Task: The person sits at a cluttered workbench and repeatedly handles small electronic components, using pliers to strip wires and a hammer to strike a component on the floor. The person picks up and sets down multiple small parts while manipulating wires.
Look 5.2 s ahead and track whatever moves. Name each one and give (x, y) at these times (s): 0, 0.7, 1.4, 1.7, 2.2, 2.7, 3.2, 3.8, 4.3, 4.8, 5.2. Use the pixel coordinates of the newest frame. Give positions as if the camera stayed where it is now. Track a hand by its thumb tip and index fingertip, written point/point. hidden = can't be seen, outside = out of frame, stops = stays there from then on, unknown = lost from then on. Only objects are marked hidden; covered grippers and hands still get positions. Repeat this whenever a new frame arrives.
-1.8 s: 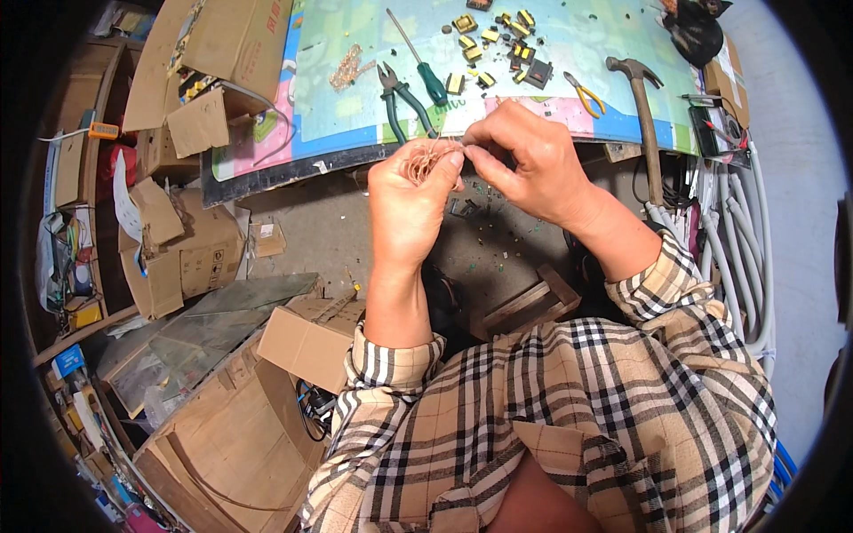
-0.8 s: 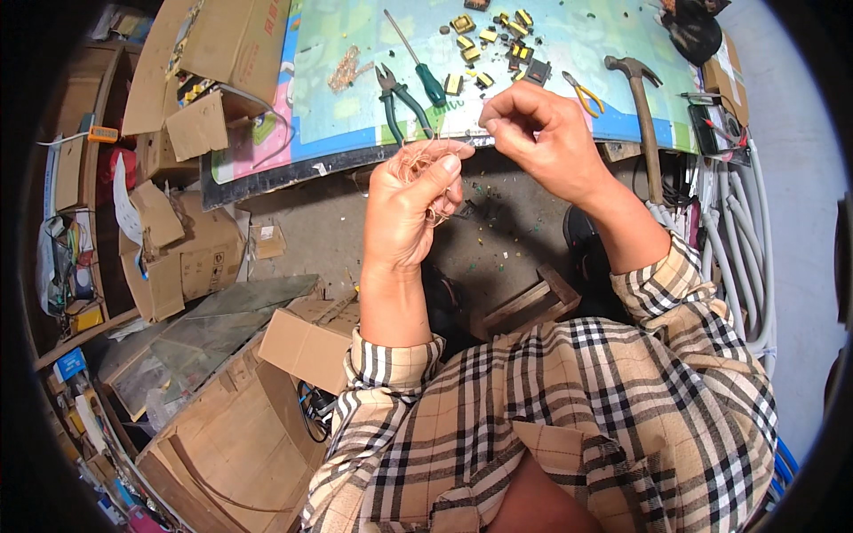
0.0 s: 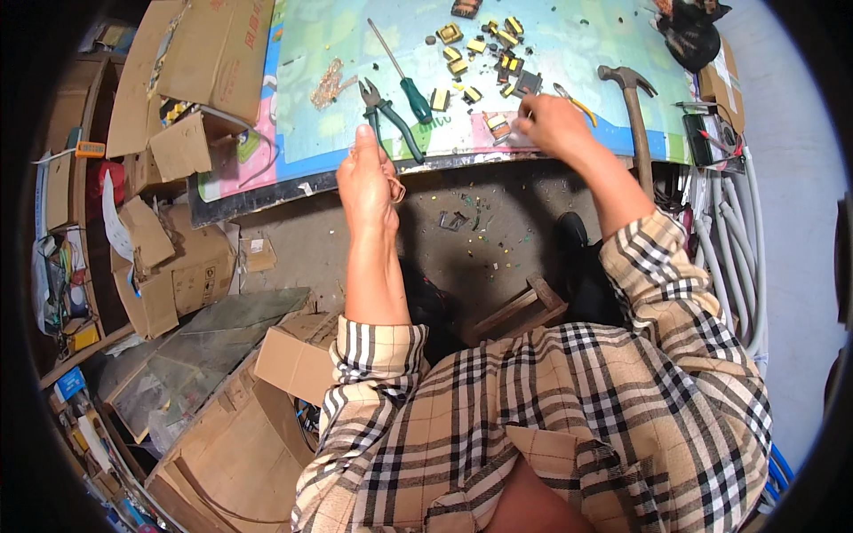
tangled copper wire bundle: (396, 191) (384, 118) (377, 106) stops
small transformer with copper winding and yellow tape: (498, 127) (493, 115) (455, 105) (443, 115) (431, 136) (442, 147) (418, 146) (417, 137) (431, 157) (444, 117) (432, 183)
left hand: (362, 125)/(373, 164) (347, 112)/(370, 114) (365, 117)/(371, 113) (406, 116)/(428, 128) (420, 148)/(424, 152) (427, 155)/(425, 158) (404, 159)/(400, 168) (398, 152)/(388, 135) (399, 162)/(401, 158) (428, 189)/(430, 193) (317, 177)/(321, 184)
right hand: (517, 121)/(527, 114) (490, 123)/(504, 106) (463, 112)/(453, 95) (460, 126)/(444, 101) (450, 144)/(432, 119) (450, 158)/(424, 121) (420, 160)/(422, 133) (422, 146)/(418, 124) (438, 167)/(434, 149) (458, 115)/(458, 104) (441, 179)/(435, 159)

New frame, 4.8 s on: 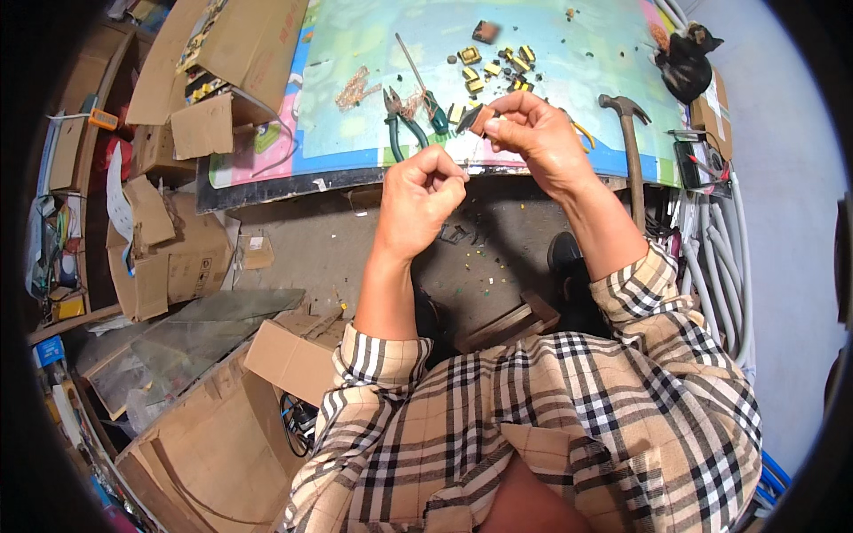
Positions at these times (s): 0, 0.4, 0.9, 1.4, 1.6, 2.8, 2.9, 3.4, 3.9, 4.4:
small transformer with copper winding and yellow tape: (480, 120) (466, 172) (493, 108) (473, 138) (479, 153) (483, 134) (480, 143) (498, 118) (502, 117) (473, 174)
left hand: (459, 181)/(460, 184) (364, 156)/(367, 162) (388, 157)/(384, 163) (448, 156)/(424, 111) (447, 162)/(448, 163) (371, 160)/(393, 166) (363, 162)/(386, 169) (315, 179)/(334, 181) (378, 212)/(376, 204) (464, 183)/(470, 193)
right hand: (491, 120)/(490, 112) (473, 171)/(468, 155) (512, 101)/(500, 102) (487, 127)/(485, 129) (484, 134)/(470, 140) (488, 126)/(485, 120) (481, 145)/(480, 131) (507, 113)/(508, 104) (505, 123)/(514, 94) (474, 185)/(471, 155)

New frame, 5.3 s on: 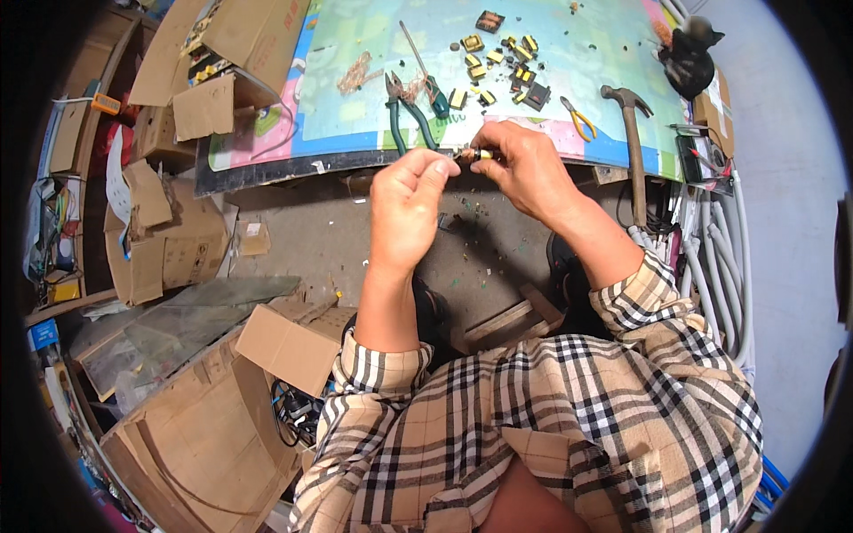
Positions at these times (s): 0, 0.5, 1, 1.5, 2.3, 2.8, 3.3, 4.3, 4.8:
small transformer with copper winding and yellow tape: (473, 155) (511, 106) (505, 101) (473, 140) (484, 139) (473, 191) (464, 237) (478, 175) (467, 141)
long copper wire strand: (453, 159) (459, 152) (372, 143) (409, 154) (463, 173) (421, 167) (423, 192) (439, 245) (446, 268)
left hand: (446, 162)/(456, 169) (431, 165)/(442, 177) (324, 156)/(340, 158) (461, 170)/(440, 143) (464, 182)/(454, 191) (372, 144)/(390, 155) (377, 144)/(391, 158) (453, 160)/(455, 138) (460, 157)/(461, 167)
right hand: (482, 166)/(483, 147) (504, 117)/(510, 112) (507, 110)/(511, 110) (479, 150)/(479, 145) (502, 132)/(491, 136) (487, 191)/(486, 191) (473, 233)/(475, 234) (491, 180)/(494, 175) (476, 141)/(468, 157)

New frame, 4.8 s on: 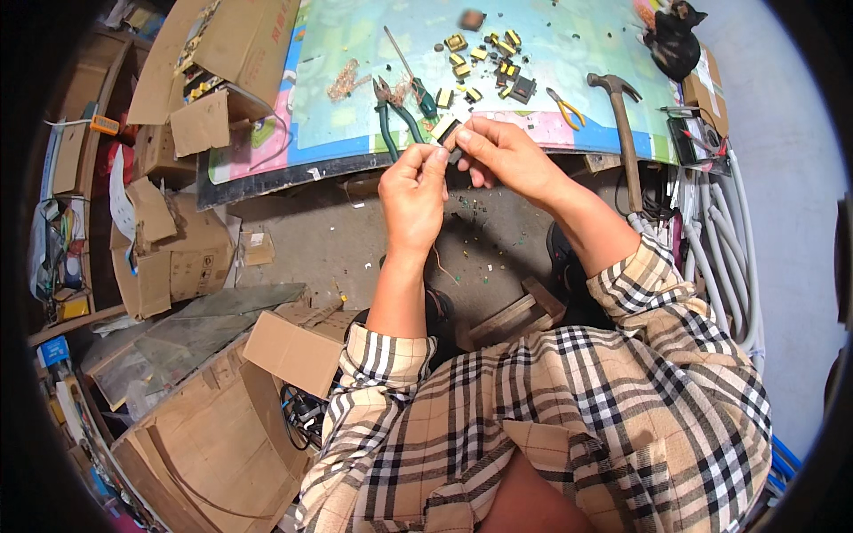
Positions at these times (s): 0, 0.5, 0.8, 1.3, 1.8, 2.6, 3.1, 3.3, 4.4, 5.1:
small transformer with copper winding and yellow tape: (450, 137) (449, 141) (466, 133) (467, 135) (460, 180) (485, 89) (478, 91) (451, 130) (479, 119) (535, 85)
long copper wire strand: (439, 263) (467, 235) (480, 250) (417, 241) (395, 239) (430, 149) hidden hidden (449, 143) (472, 166)
left hand: (445, 153)/(448, 163) (462, 162)/(457, 196) (452, 161)/(449, 189) (391, 153)/(379, 186) (347, 148)/(341, 186) (405, 157)/(392, 192) (425, 163)/(432, 177) (451, 163)/(450, 167) (432, 157)/(439, 163) (462, 179)/(463, 189)
right hand: (459, 136)/(453, 152) (461, 139)/(471, 152) (478, 122)/(473, 145) (473, 128)/(476, 148) (471, 177)/(484, 183) (497, 82)/(490, 95) (487, 93)/(486, 111) (461, 129)/(470, 145) (490, 106)/(474, 122) (549, 71)/(534, 75)

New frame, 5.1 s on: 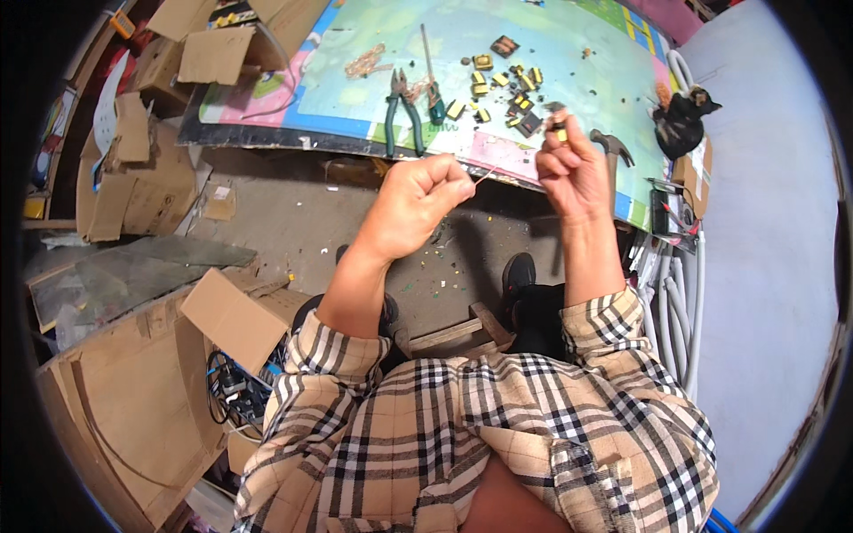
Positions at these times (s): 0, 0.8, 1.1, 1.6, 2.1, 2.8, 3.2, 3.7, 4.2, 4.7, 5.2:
small transformer with copper winding and yellow tape: (557, 125) (551, 137) (481, 156) (463, 209) (483, 190) (586, 203) (497, 206) (586, 156) (545, 144) (523, 150) (487, 200)
long copper wire strand: (481, 179) (446, 167) (448, 174) (451, 187) (467, 182) (459, 174) (460, 248) (474, 173) (443, 170) (482, 238) (465, 185)
left hand: (469, 187)/(465, 197) (427, 172)/(426, 168) (479, 172)/(481, 149) (447, 164)/(450, 173) (467, 174)/(465, 190) (424, 162)/(424, 177) (431, 190)/(436, 206) (443, 161)/(450, 170) (399, 149)/(413, 159) (422, 172)/(404, 148) (458, 170)/(461, 182)
right hand: (574, 118)/(560, 116) (576, 128)/(554, 133) (495, 153)/(481, 161) (466, 214)/(467, 214) (481, 201)/(483, 195) (609, 183)/(569, 198) (497, 211)/(503, 205) (608, 155)/(585, 158) (546, 147)/(551, 147) (527, 155)/(529, 147) (489, 197)/(488, 194)

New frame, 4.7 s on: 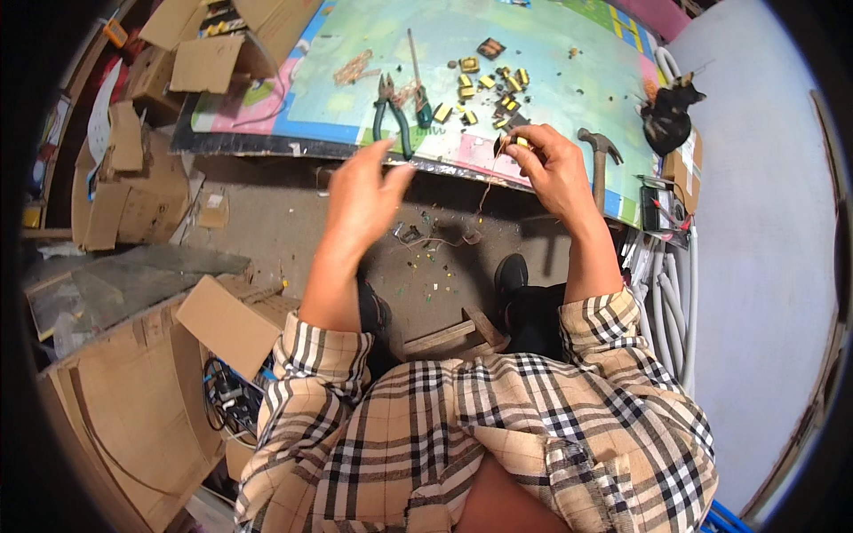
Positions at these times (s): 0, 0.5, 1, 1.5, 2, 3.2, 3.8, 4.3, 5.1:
small transformer with copper winding and yellow tape: (509, 143) (474, 194) (474, 206) (484, 158) (470, 230) (478, 151) (476, 185) (509, 153) (518, 128)
long copper wire strand: (469, 233) (451, 180) (425, 207) (456, 194) (401, 190) (439, 251) (456, 209) (494, 210) (394, 228)
left hand: (406, 167)/(387, 143) (443, 165)/(446, 176) (440, 156)/(444, 170) (461, 208)/(455, 220) (324, 132)/(341, 144) (460, 172)/(469, 185) (459, 176)/(460, 192) (471, 230)/(460, 242) (392, 204)/(382, 176)
right hand: (513, 148)/(515, 140) (476, 191)/(474, 189) (476, 211)/(477, 206) (494, 149)/(489, 159) (474, 227)/(468, 227) (476, 160)/(479, 154) (480, 188)/(482, 186) (508, 161)/(509, 160) (521, 133)/(518, 127)

